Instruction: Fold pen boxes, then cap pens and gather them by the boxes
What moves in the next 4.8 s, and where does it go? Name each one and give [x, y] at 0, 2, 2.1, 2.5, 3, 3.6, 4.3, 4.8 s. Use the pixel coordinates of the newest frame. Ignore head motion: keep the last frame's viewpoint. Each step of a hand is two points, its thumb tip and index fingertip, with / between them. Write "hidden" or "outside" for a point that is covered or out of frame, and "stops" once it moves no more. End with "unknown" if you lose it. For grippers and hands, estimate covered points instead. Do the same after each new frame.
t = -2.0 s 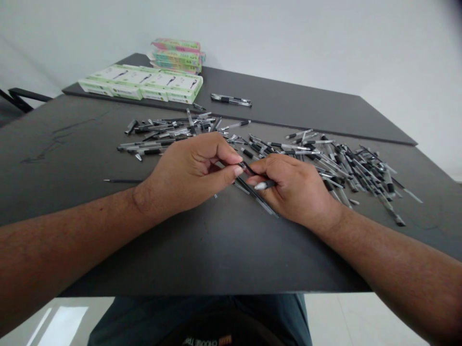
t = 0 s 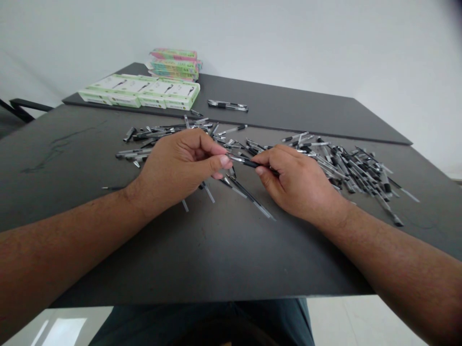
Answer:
black gel pen: [254, 164] [252, 164] [255, 161] [247, 121] [225, 109] [228, 108] stops
clear pen cap with black clip: [230, 158] [235, 157] [239, 153] [231, 115] hidden hidden hidden hidden
left hand: [236, 161]/[224, 158] [228, 158]/[222, 155] [222, 151]/[219, 149] [216, 155]/[218, 158] [215, 160]/[219, 164] [214, 160]/[219, 164] [215, 153]/[216, 155] [217, 155]/[216, 156]
right hand: [259, 169]/[248, 166] [259, 170]/[255, 165] [261, 167]/[257, 166] [257, 125]/[249, 124] [225, 117]/[227, 108] [233, 105]/[231, 103] [264, 159]/[256, 156] [263, 170]/[255, 166]

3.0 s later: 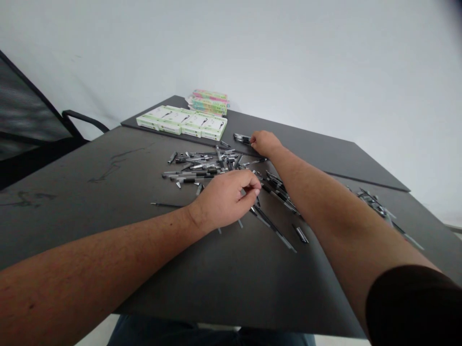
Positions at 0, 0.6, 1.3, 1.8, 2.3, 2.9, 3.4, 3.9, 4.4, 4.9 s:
pen barrel with black grip: hidden hidden [278, 195] [278, 195] [279, 198] [292, 201] [282, 214] stops
black ink refill: [276, 231] [276, 231] [276, 231] [276, 231] [276, 231] [276, 231] [273, 221] stops
left hand: [253, 190]/[257, 194] [253, 190]/[257, 194] [254, 185]/[253, 186] stops
right hand: [248, 147]/[250, 140] [259, 141]/[256, 138] [289, 192]/[281, 188] [284, 200]/[277, 196] [283, 203]/[277, 197] [290, 213]/[282, 205] [287, 231]/[283, 226] [289, 229]/[281, 226] [288, 228]/[280, 228] [288, 228]/[278, 224]

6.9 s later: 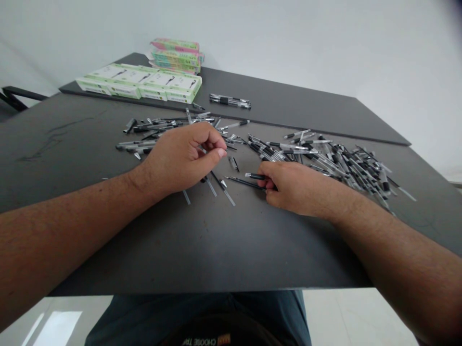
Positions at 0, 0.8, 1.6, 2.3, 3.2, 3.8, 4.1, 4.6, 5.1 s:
pen barrel with black grip: [260, 177] [263, 171] [262, 173] [267, 147] [267, 147] [267, 147] [267, 148] [266, 147] [265, 152]
black ink refill: hidden [214, 148] [238, 169] [220, 130] [217, 130] [217, 130] [218, 129] [218, 129] [227, 146]
left hand: [220, 151]/[220, 154] [222, 154]/[225, 151] [226, 166]/[227, 170] [194, 121]/[187, 124] [189, 118]/[185, 123] [188, 121]/[185, 122] stops
right hand: [272, 192]/[262, 188] [271, 182]/[268, 185] [257, 178]/[255, 179] [272, 151]/[265, 151] [273, 152]/[266, 151] [273, 152]/[266, 151] [273, 152]/[265, 150] [272, 152]/[265, 151] [269, 157]/[261, 155]

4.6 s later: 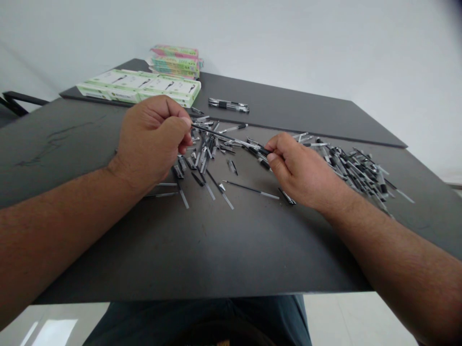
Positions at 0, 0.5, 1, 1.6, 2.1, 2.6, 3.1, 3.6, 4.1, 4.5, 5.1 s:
pen barrel with black grip: [264, 151] [263, 156] [251, 170] [250, 172] [258, 158] [257, 159] [256, 161] [257, 160] [256, 163] stops
black ink refill: [216, 134] [225, 150] [234, 165] hidden hidden hidden hidden hidden hidden hidden hidden
silver pen tip cone: [222, 187] [222, 187] [222, 187] [222, 187] [222, 187] [223, 189] [224, 186] [224, 149] [224, 149] [225, 149] [228, 154]
right hand: [270, 156]/[263, 155] [267, 160]/[259, 158] [256, 173]/[249, 172] [255, 175]/[249, 175] [262, 163]/[258, 163] [262, 165]/[257, 165] [261, 166]/[257, 167] [261, 166]/[256, 165] [260, 168]/[256, 168] stops

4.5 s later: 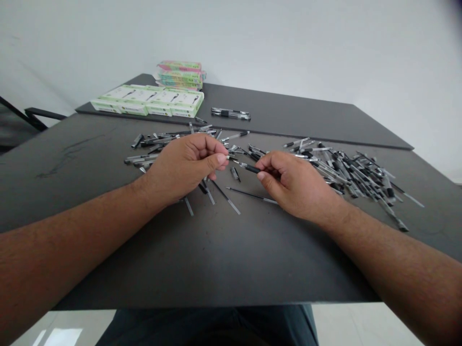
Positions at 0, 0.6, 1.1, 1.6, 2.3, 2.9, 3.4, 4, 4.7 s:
pen barrel with black grip: [257, 171] [256, 171] [257, 172] [254, 176] [254, 179] [250, 178] [251, 179] stops
silver pen tip cone: [228, 158] [231, 162] [232, 163] [236, 171] [238, 173] [238, 175] [239, 175] stops
left hand: [229, 160]/[222, 158] [231, 164]/[226, 162] [231, 165]/[226, 163] [232, 173]/[230, 169] [230, 173]/[231, 172] [230, 173]/[232, 173] [231, 174]/[232, 174] [232, 175]/[232, 175] [232, 176]/[232, 179]
right hand: [261, 176]/[257, 176] [260, 176]/[256, 177] [260, 177]/[257, 178] [258, 180]/[254, 181] [253, 186]/[253, 184] [251, 183]/[251, 187] [251, 185]/[252, 188] [251, 185]/[251, 189] [249, 186]/[251, 192]

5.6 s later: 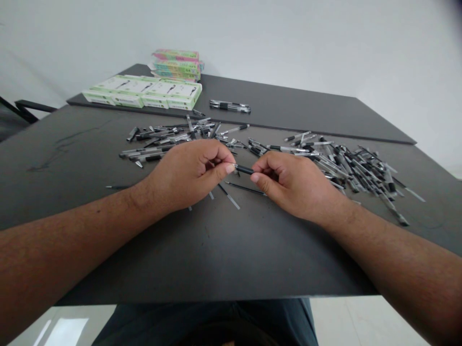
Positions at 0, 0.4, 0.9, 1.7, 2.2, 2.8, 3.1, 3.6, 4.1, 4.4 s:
pen barrel with black grip: [250, 171] [251, 171] [250, 171] [256, 161] [258, 155] [257, 159] [256, 161] [257, 161] [254, 165] [253, 167]
silver pen tip cone: [235, 166] [235, 166] [234, 165] [240, 154] [243, 146] [242, 151] [240, 154] [241, 155] [238, 161] [237, 163]
clear pen cap with black clip: hidden hidden hidden [235, 169] [230, 173] [220, 170] [220, 158] [225, 151] [229, 158] [228, 160]
left hand: [229, 165]/[228, 167] [229, 164]/[227, 168] [228, 165]/[227, 167] [221, 164]/[234, 158] [223, 172]/[235, 176] [220, 173]/[220, 173] [219, 164]/[221, 160] [217, 152]/[223, 148] [223, 161]/[230, 156] [225, 163]/[230, 159]
right hand: [252, 178]/[253, 179] [255, 178]/[254, 181] [256, 177]/[254, 177] [260, 168]/[260, 169] [259, 162]/[262, 163] [259, 167]/[260, 166] [260, 168]/[259, 168] [262, 166]/[260, 167] [260, 171]/[259, 171] [259, 172]/[257, 173]

